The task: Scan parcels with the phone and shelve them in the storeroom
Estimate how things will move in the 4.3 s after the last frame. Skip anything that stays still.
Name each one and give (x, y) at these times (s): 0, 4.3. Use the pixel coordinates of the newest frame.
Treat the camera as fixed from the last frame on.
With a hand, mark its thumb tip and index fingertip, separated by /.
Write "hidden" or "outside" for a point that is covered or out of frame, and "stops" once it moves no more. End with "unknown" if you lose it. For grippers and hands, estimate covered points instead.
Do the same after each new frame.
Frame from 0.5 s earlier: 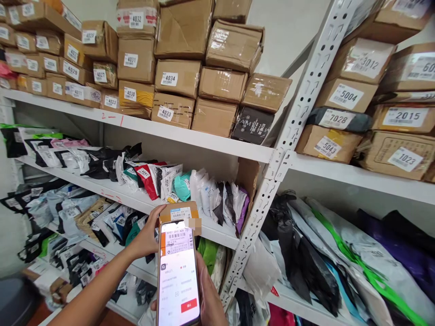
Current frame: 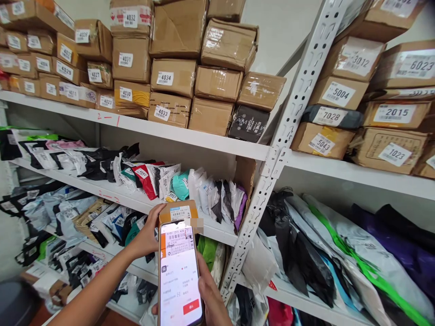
smartphone: (179, 274) (265, 323)
left hand: (170, 231)/(165, 205) (248, 301)/(241, 298)
right hand: (199, 277)/(184, 246) outside/(262, 308)

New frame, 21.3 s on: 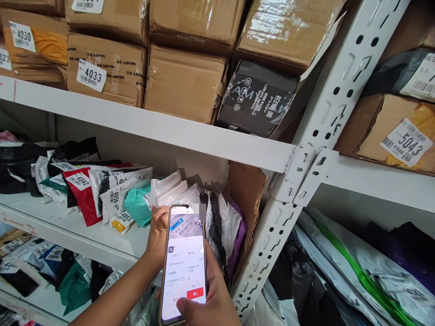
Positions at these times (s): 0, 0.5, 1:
smartphone: (184, 263) (179, 272) (169, 287)
right hand: (173, 302)/(187, 240) (182, 322)/(185, 243) outside/(167, 257)

